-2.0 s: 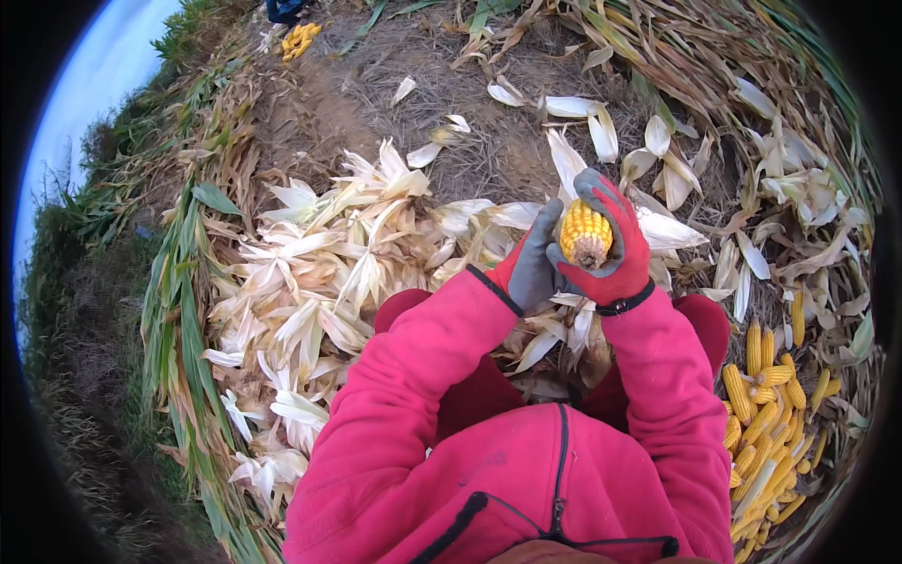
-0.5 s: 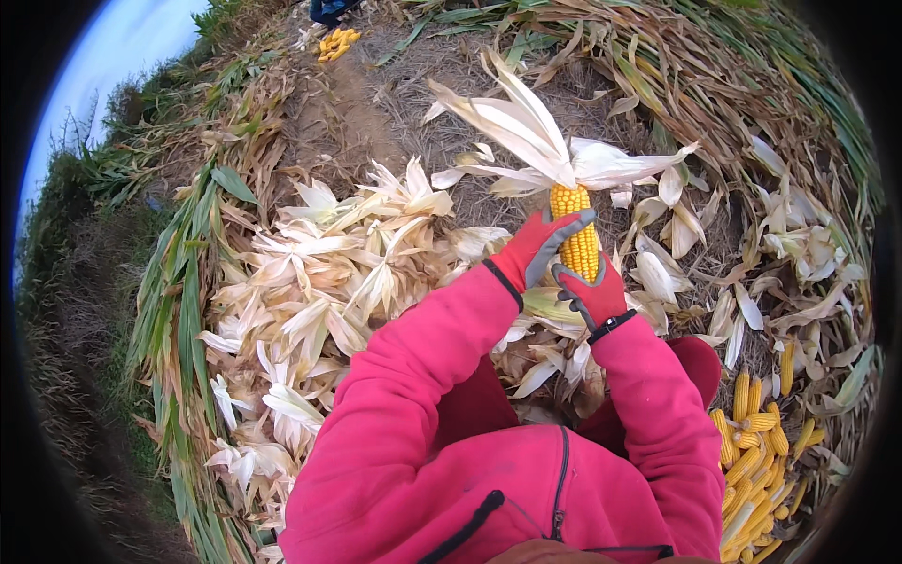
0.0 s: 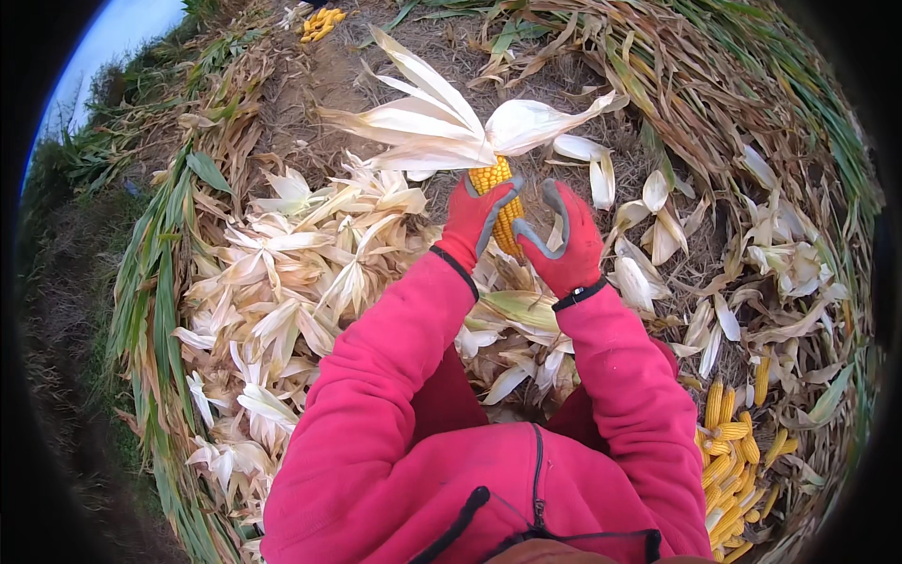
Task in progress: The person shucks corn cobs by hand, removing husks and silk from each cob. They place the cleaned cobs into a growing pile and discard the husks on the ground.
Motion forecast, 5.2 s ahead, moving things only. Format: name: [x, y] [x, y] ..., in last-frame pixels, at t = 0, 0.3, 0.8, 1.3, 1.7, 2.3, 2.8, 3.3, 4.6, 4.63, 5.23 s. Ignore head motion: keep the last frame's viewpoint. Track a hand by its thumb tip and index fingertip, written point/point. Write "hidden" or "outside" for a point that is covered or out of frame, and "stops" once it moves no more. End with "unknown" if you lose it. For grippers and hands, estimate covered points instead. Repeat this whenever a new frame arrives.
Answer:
yellow corn cob with peeled-back husk: [498, 202] [519, 219] [531, 269] [554, 290] [546, 258] [521, 227] [513, 252] [540, 239] [531, 247] [532, 245] [519, 242]
left hand: [516, 185]/[501, 169] [546, 231]/[523, 192] [542, 241]/[557, 222] [583, 290]/[581, 260] [564, 235]/[559, 220] [505, 185]/[526, 193] [486, 185]/[507, 182] [527, 200]/[543, 199] [516, 194]/[528, 194] [511, 192]/[523, 190] [475, 168]/[494, 166]
right hand: [522, 233]/[560, 184] [516, 221]/[570, 163] [539, 236]/[534, 198] [613, 196]/[597, 214] [602, 188]/[600, 178] [511, 247]/[514, 232] [514, 274]/[508, 274] [535, 261]/[530, 253] [528, 269]/[538, 255] [526, 274]/[543, 253] [527, 285]/[532, 255]

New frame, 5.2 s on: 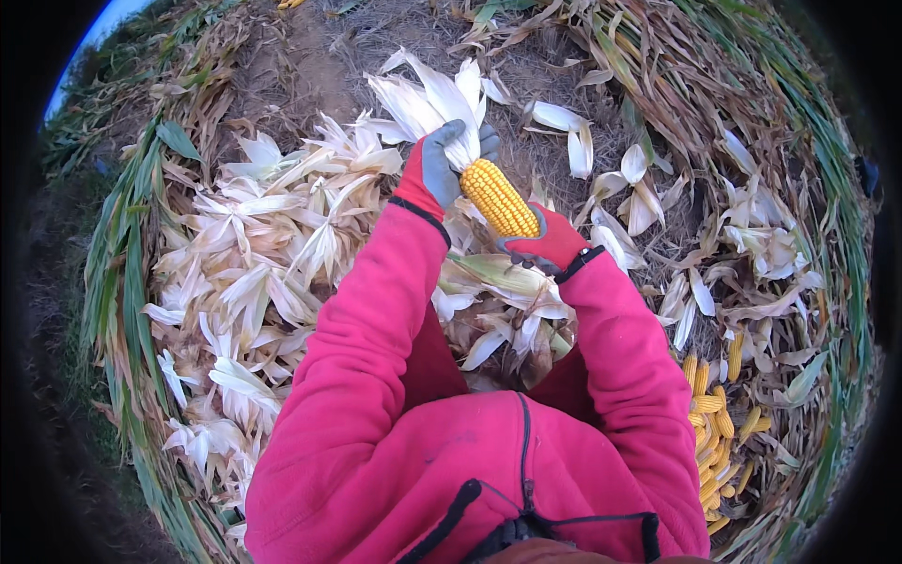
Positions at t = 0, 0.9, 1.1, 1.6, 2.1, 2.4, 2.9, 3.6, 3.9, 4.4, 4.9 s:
yellow corn cob with peeled-back husk: [500, 202] [510, 207] [512, 210] [534, 216] [549, 228] [525, 250] [514, 249] [577, 215] [533, 220] [529, 217] [510, 233]
left hand: [458, 125]/[477, 124] [506, 152]/[517, 156] [501, 146]/[525, 165] [522, 170]/[524, 163] [544, 175]/[538, 136] [545, 181]/[558, 146] [460, 116]/[460, 163] [516, 209]/[514, 175] [541, 185]/[542, 189] [513, 152]/[524, 166] [484, 133]/[484, 115]
right hand: [509, 245]/[513, 215] [497, 226]/[512, 193] [503, 224]/[511, 196] [512, 227]/[517, 210] [554, 198]/[533, 194] [507, 229]/[506, 209] [512, 240]/[484, 238] [579, 192]/[558, 196] [514, 236]/[549, 201] [519, 212]/[522, 205] [518, 214]/[493, 221]

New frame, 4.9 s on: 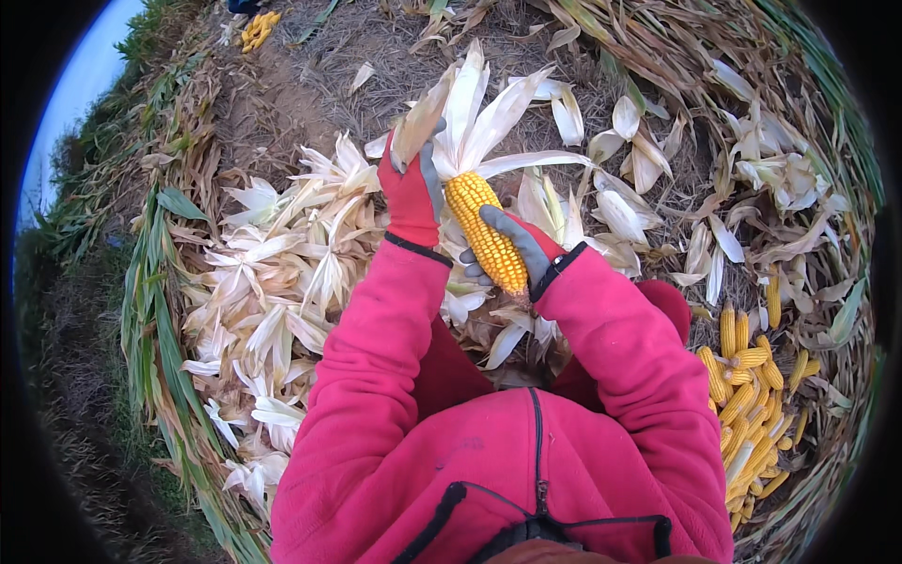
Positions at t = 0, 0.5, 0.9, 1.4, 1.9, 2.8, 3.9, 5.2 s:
yellow corn cob with peeled-back husk: [486, 231] [491, 241] [485, 232] [488, 239] [478, 261] [549, 196] [514, 207] [517, 208]
left hand: [429, 137]/[426, 118] [448, 154]/[469, 157] [436, 138]/[463, 143] [438, 142]/[467, 157] [384, 132]/[405, 175] [490, 179]/[499, 170] [473, 161]/[460, 135] [487, 180]/[471, 150]
right hand: [488, 210]/[471, 221] [495, 205]/[474, 224] [474, 225]/[469, 230] [477, 234]/[479, 215] [476, 233]/[462, 235] [538, 187]/[549, 156] [497, 208]/[500, 204] [507, 200]/[500, 202]

